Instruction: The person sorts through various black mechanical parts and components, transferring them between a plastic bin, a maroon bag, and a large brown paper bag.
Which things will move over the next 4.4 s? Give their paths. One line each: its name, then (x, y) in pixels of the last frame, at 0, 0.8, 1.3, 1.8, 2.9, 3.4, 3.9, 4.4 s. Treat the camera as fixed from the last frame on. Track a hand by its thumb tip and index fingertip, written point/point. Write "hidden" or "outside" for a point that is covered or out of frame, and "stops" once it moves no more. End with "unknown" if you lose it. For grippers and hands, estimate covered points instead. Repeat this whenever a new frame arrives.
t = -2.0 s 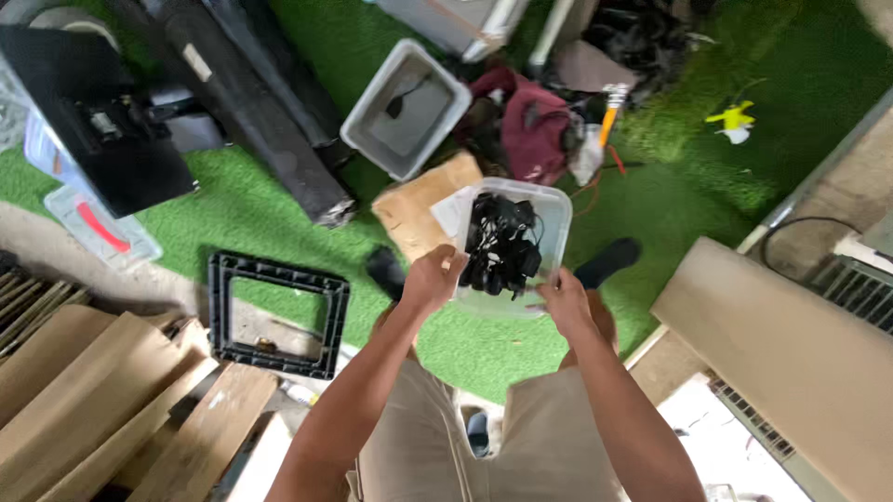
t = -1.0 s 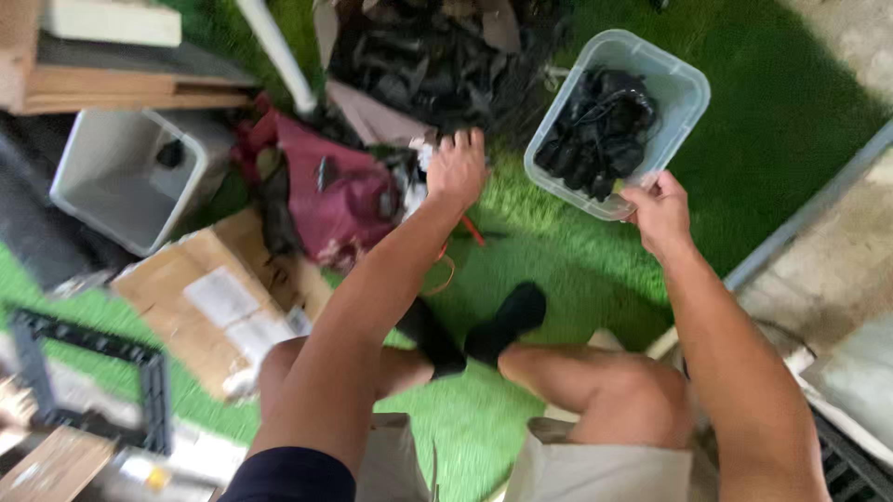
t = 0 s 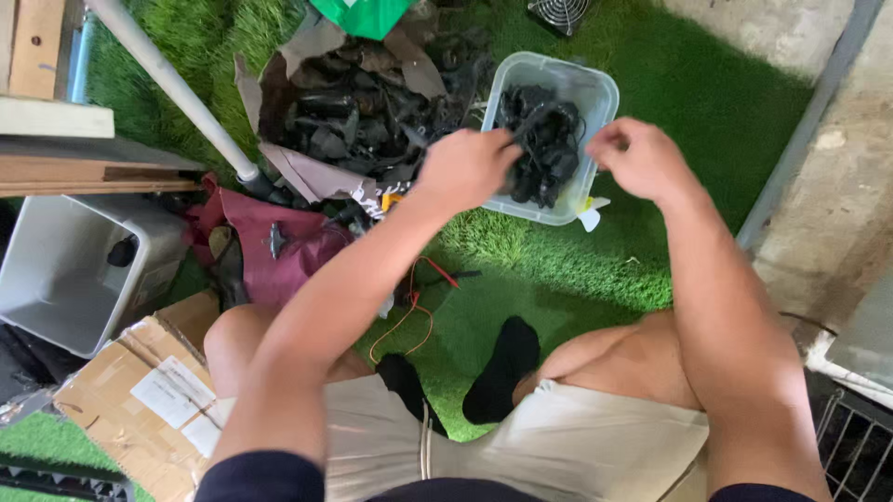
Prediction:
brown bag of black parts: (356, 119) (356, 119) (356, 119) (347, 96) (422, 130) (382, 170) (299, 211) (301, 224)
left hand: (515, 152)/(503, 156) (412, 146)/(420, 105) (341, 130)/(317, 95) (286, 50)/outside (363, 35)/(347, 49) (307, 123)/(301, 132) (301, 229)/(300, 234) (298, 285)/(267, 271)
right hand: (593, 150)/(598, 146) (525, 167)/(528, 147) (410, 172)/(436, 162) (413, 162)/(417, 163) (500, 190)/(497, 182) (453, 203)/(453, 192) (393, 162)/(393, 155) (314, 234)/(311, 228)

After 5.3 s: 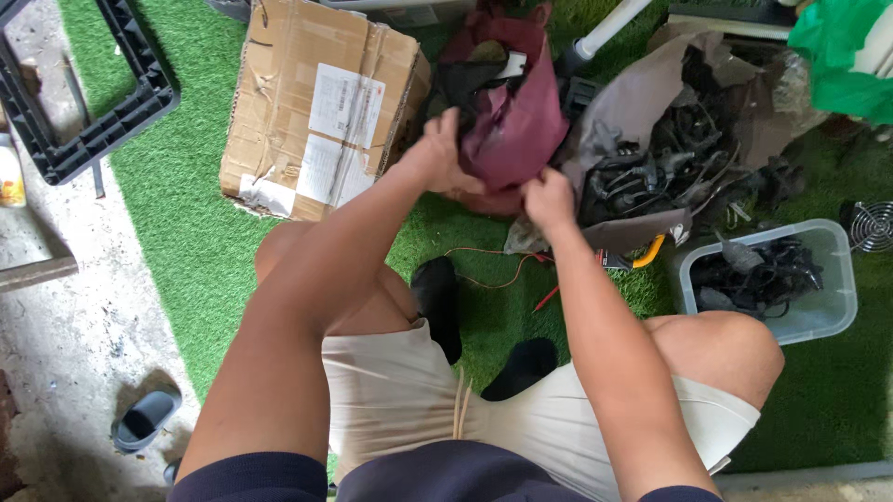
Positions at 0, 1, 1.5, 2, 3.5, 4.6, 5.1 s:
maroon fabric bag: (500, 119) (478, 127) (566, 78) (612, 53) outside (655, 442) (636, 456)
left hand: (480, 192)/(445, 106) (371, 8)/(367, 16) (345, 73)/(289, 18) (475, 109)/(412, 5) (789, 499)/(800, 485) (596, 358)/(608, 348) (615, 308)/(610, 314)
right hand: (522, 182)/(540, 165) (577, 82)/(611, 9) unknown

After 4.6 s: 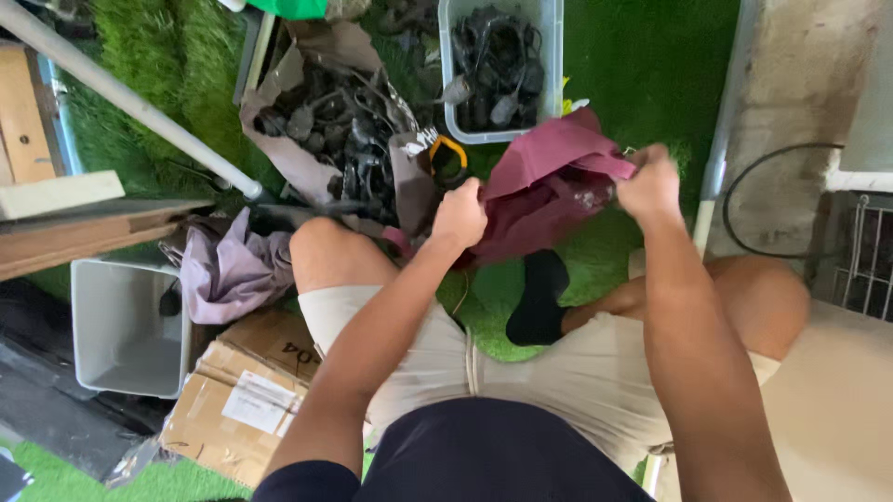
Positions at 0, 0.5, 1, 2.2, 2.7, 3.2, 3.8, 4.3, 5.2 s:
clear plastic bin: (501, 63) (501, 63) (501, 63) (501, 63) (501, 63) (501, 63) (501, 63) (572, 55) (521, 118)
maroon fabric bag: (544, 188) (536, 231) (507, 209) (499, 225) (489, 232) (509, 205) (486, 217) (513, 177) (490, 202)
pile of black plugs and cords: (495, 67) (495, 67) (495, 67) (495, 67) (495, 67) (495, 67) (495, 67) (575, 53) (509, 180)
left hand: (483, 201)/(481, 181) (426, 184)/(438, 184) (432, 164)/(446, 171) (466, 197)/(454, 221) (457, 185)/(470, 189) (473, 199)/(447, 158) (437, 189)/(417, 195) (455, 133)/(451, 139) (431, 152)/(418, 133)
right hand: (627, 160)/(646, 148) (646, 181)/(622, 171) (544, 224)/(540, 150) (587, 138)/(607, 124) (547, 187)/(562, 154) (563, 153)/(563, 146) (532, 115)/(535, 124) (609, 120)/(622, 101) (586, 166)/(596, 122)

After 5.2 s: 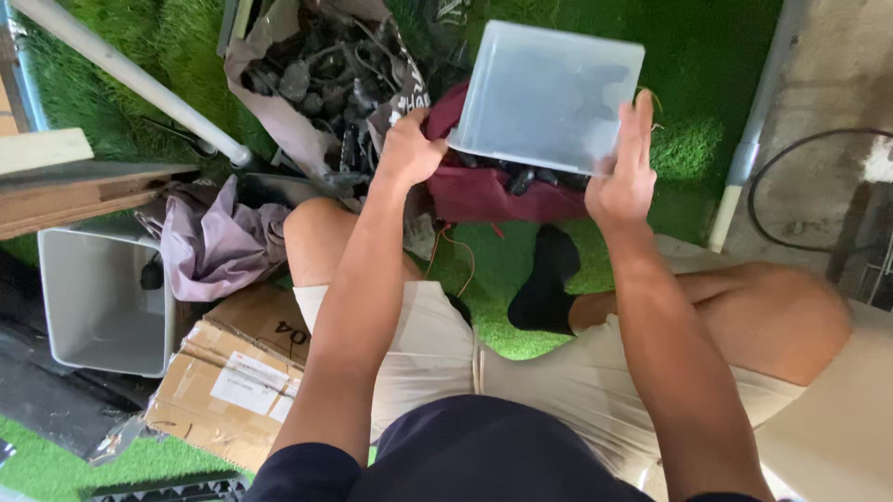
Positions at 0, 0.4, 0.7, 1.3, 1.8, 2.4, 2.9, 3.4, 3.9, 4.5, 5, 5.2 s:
clear plastic bin: (546, 98) (523, 96) (522, 91) (534, 50) (474, 17) outside outside stops
maroon fabric bag: (505, 188) (499, 187) (509, 189) (531, 169) (513, 140) (539, 116) (501, 138) (467, 128) (462, 119) (468, 125) (493, 145) (485, 154)
pile of black plugs and cords: (527, 165) (512, 125) stops
bunch of dusty black plugs: hidden hidden hidden hidden hidden outside outside outside outside outside (562, 20) (569, 111)
left hand: (441, 131)/(427, 109) (448, 124)/(449, 83) (446, 121)/(446, 86) (439, 106)/(420, 63) (392, 69)/(385, 45) outside (431, 161)/(439, 106) (404, 187)/(407, 120) (410, 185)/(402, 122) (412, 177)/(397, 126) (421, 161)/(396, 118) (421, 178)/(403, 127)
right hand: (613, 151)/(629, 102) (564, 167)/(607, 119) (569, 172)/(591, 131) (613, 133)/(628, 103) (608, 161)/(605, 129) (586, 133)/(627, 86) (467, 17)/outside (417, 24)/outside outside (425, 7)/outside (498, 51)/(513, 1) (525, 119)/(542, 82)

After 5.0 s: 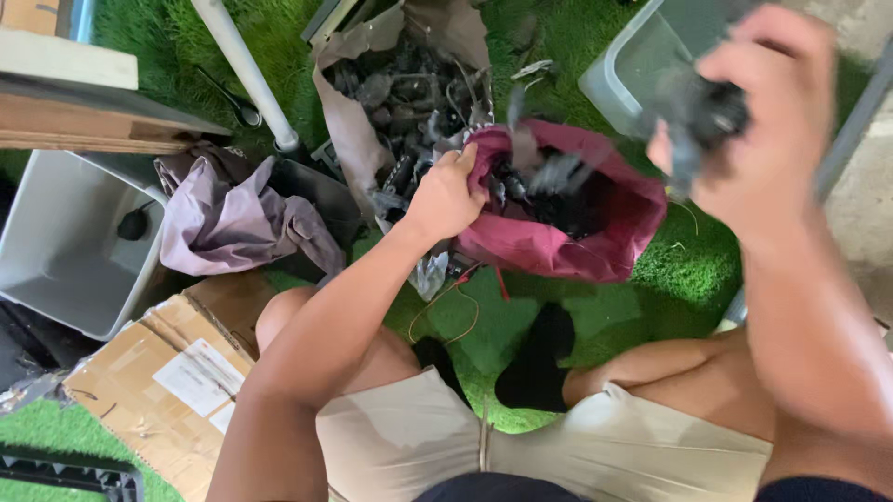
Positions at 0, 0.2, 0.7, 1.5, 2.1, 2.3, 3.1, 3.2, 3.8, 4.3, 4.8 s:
maroon fabric bag: (558, 199) (548, 205) (544, 208) (545, 217) (544, 200) (534, 191) (544, 194) (542, 192) (540, 205) (529, 179) (533, 173)
bunch of dusty black plugs: (700, 119) (668, 196) (520, 253) (536, 212) hidden hidden hidden hidden hidden hidden hidden
black plug with cord stub: hidden hidden hidden hidden (521, 31) (521, 31) (775, 131) (726, 135) hidden hidden hidden
small bunch of black plugs: hidden hidden hidden hidden hidden hidden hidden hidden hidden (558, 32) (587, 12)
left hand: (481, 191)/(471, 142) (476, 207)/(476, 153) (470, 214)/(474, 146) (465, 261)/(459, 264) (489, 210)/(487, 158) (455, 217)/(486, 180) (482, 259)/(469, 174) (481, 256)/(470, 160) (492, 244)/(461, 199) (472, 231)/(453, 192) (495, 215)/(454, 186)
right hand: (660, 124)/(713, 90) (645, 191)/(697, 167) (539, 281)/(509, 233) (603, 270)/(592, 255) (583, 143)/(588, 127) (545, 96)/(543, 54) (729, 193)/(752, 128) (710, 209)/(717, 163) (528, 111)/(513, 90) outside outside

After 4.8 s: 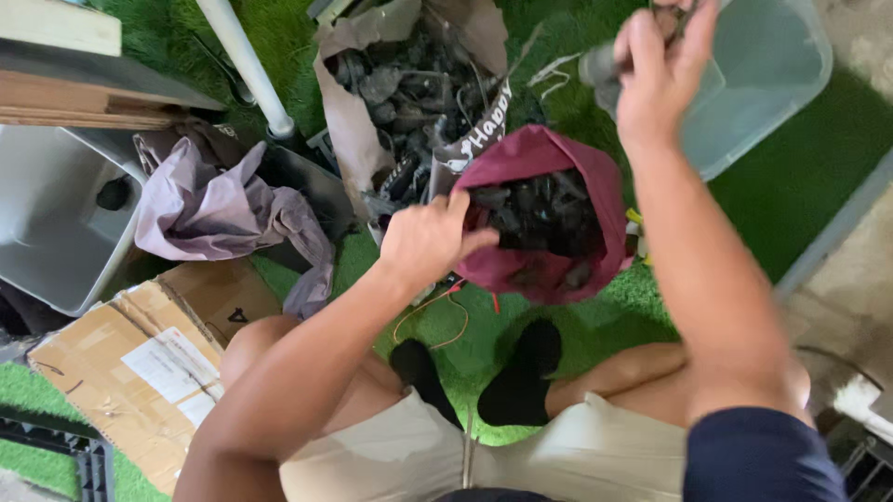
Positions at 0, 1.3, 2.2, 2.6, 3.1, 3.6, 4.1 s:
brown bag of black parts: (412, 105) (412, 105) (412, 105) (412, 105) (412, 105) (412, 105) (383, 123)
maroon fabric bag: (539, 215) (536, 232) (534, 222) (531, 236) (558, 239) (561, 242) (484, 255)
left hand: (493, 251)/(455, 214) (456, 256)/(459, 254) (442, 178)/(431, 166) (441, 173)/(422, 154) (482, 272)/(471, 267) (459, 194)/(433, 182) (306, 130)/(291, 117)
right hand: (651, 23)/(665, 15) (576, 150)/(586, 127) (552, 144)/(563, 131) (578, 240)/(596, 206) (646, 269)/(648, 265) (676, 273)/(697, 240) (442, 188)/(406, 132)

